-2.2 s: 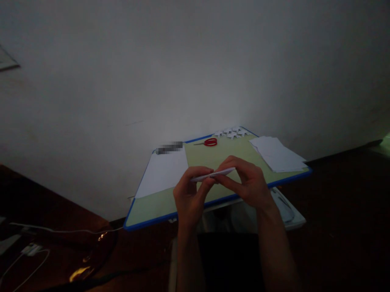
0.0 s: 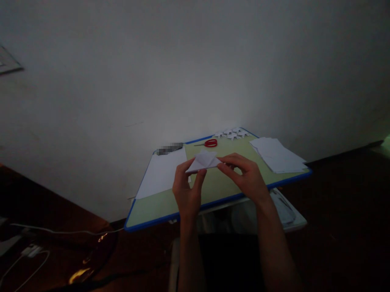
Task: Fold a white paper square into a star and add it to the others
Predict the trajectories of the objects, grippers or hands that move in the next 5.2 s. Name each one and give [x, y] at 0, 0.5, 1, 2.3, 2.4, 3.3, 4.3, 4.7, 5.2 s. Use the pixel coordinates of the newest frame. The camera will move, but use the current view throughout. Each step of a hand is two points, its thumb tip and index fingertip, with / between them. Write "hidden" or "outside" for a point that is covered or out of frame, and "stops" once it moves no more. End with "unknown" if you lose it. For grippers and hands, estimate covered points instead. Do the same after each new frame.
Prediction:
partly folded white paper star: [205, 161] [205, 166] [206, 167] [211, 176] stops
left hand: [204, 170]/[195, 160] [206, 170]/[203, 175] [204, 172]/[200, 169] [211, 188]/[212, 185] [211, 188]/[212, 187] [210, 180]/[208, 184] [207, 183]/[209, 180] [206, 183]/[210, 183] [206, 182]/[211, 183]
right hand: [218, 166]/[215, 162] [218, 167]/[218, 167] [215, 173]/[213, 159] [216, 187]/[214, 185] [216, 188]/[214, 186] [215, 180]/[215, 184] [215, 180]/[210, 180] [215, 181]/[211, 181] [215, 182]/[212, 183]

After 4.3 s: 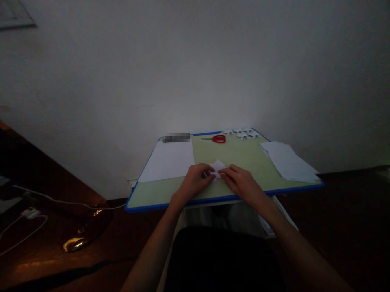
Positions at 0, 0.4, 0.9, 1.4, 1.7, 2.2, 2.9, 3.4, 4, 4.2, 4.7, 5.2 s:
left hand: [213, 176]/[215, 174] [212, 176]/[216, 177] [212, 176]/[217, 177] [213, 176]/[216, 179] [211, 184]/[216, 179] [216, 187]/[217, 179] [216, 186]/[217, 179] [214, 184]/[216, 179] [185, 144]/[185, 137] unknown
right hand: [223, 176]/[217, 175] [222, 177]/[217, 175] [221, 178]/[218, 178] [222, 179]/[219, 179] [222, 181]/[219, 181] [220, 185]/[219, 182] [222, 186]/[218, 182] [223, 185]/[217, 181] [223, 184]/[219, 183] [224, 182]/[221, 183] [227, 183]/[221, 181] [226, 185]/[217, 179]

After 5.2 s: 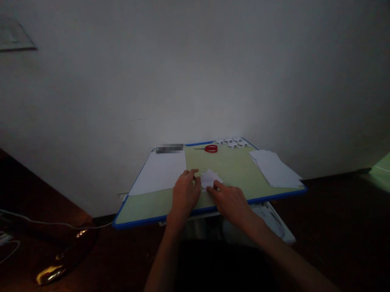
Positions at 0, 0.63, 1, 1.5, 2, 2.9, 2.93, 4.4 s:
partly folded white paper star: [210, 180] [209, 179] [209, 179] [210, 180] [206, 151] [191, 166] [191, 166] [203, 175]
left hand: [198, 178]/[199, 172] [204, 185]/[198, 172] [203, 184]/[199, 178] [202, 186]/[200, 179] [193, 159]/[197, 162] [188, 171]/[191, 178] [189, 171]/[192, 178] [202, 175]/[199, 172]
right hand: [216, 195]/[208, 189] [217, 191]/[208, 185] [214, 193]/[210, 187] [220, 180]/[220, 171] [216, 157]/[219, 151] [201, 184]/[194, 175] [202, 185]/[194, 175] [212, 190]/[205, 184]

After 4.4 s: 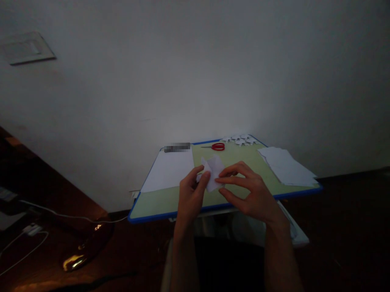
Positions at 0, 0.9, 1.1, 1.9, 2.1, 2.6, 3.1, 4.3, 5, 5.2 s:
partly folded white paper star: [212, 172] [213, 170] [213, 171] [212, 170] [212, 171] [211, 169] [212, 168] [216, 167] [220, 167] [221, 167]
right hand: [222, 187]/[214, 181] [222, 181]/[213, 179] [221, 182]/[212, 181] [218, 181]/[209, 182] [219, 180]/[210, 181] [217, 181]/[207, 182] [215, 179]/[211, 179] [213, 180]/[210, 171] [222, 175]/[215, 168] [220, 175]/[216, 168]

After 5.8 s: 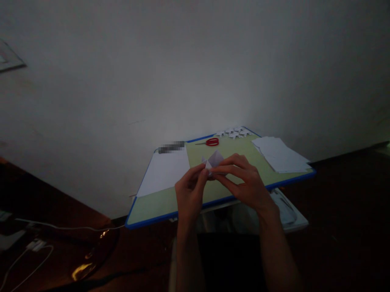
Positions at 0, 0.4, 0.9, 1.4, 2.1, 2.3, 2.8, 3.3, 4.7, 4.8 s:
partly folded white paper star: [213, 164] [211, 166] [210, 166] [211, 166] [214, 165] [214, 165] [216, 164] [216, 161] [205, 159] [205, 159]
left hand: [209, 170]/[207, 165] [206, 168]/[204, 165] [205, 169]/[203, 167] [206, 169]/[204, 168] [212, 173]/[209, 167] [208, 170]/[207, 166] [210, 174]/[209, 164] [211, 172]/[206, 167] [195, 164]/[189, 160] [195, 164]/[190, 160]
right hand: [214, 175]/[209, 171] [211, 182]/[206, 184] [210, 186]/[202, 187] [207, 182]/[209, 183] [210, 174]/[214, 174] [210, 174]/[212, 171] [212, 172]/[213, 170] [218, 173]/[206, 168] [217, 171]/[217, 171] [218, 171]/[217, 171]

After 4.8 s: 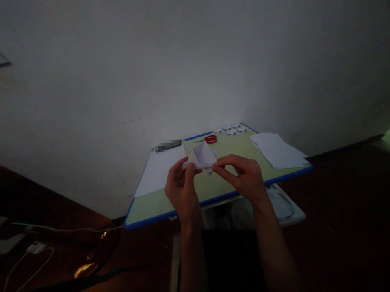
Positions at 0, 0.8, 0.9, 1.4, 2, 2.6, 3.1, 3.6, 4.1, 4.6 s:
partly folded white paper star: [202, 157] [203, 157] [203, 157] [203, 158] [198, 157] [199, 157] [207, 160] [212, 161] [218, 162] [218, 160]
left hand: [192, 163]/[186, 159] [194, 162]/[185, 156] [193, 162]/[185, 156] [191, 163]/[184, 157] [185, 164]/[177, 160] [187, 165]/[178, 161] [193, 164]/[184, 160] [199, 163]/[190, 158] [205, 165]/[196, 156] [206, 164]/[201, 161]
right hand: [215, 169]/[214, 169] [214, 169]/[216, 170] [214, 169]/[216, 167] [214, 168]/[217, 163] [212, 169]/[214, 167] [213, 168]/[215, 166] [206, 175]/[209, 160] [208, 170]/[214, 158] [208, 164]/[211, 159] [207, 161]/[211, 156]

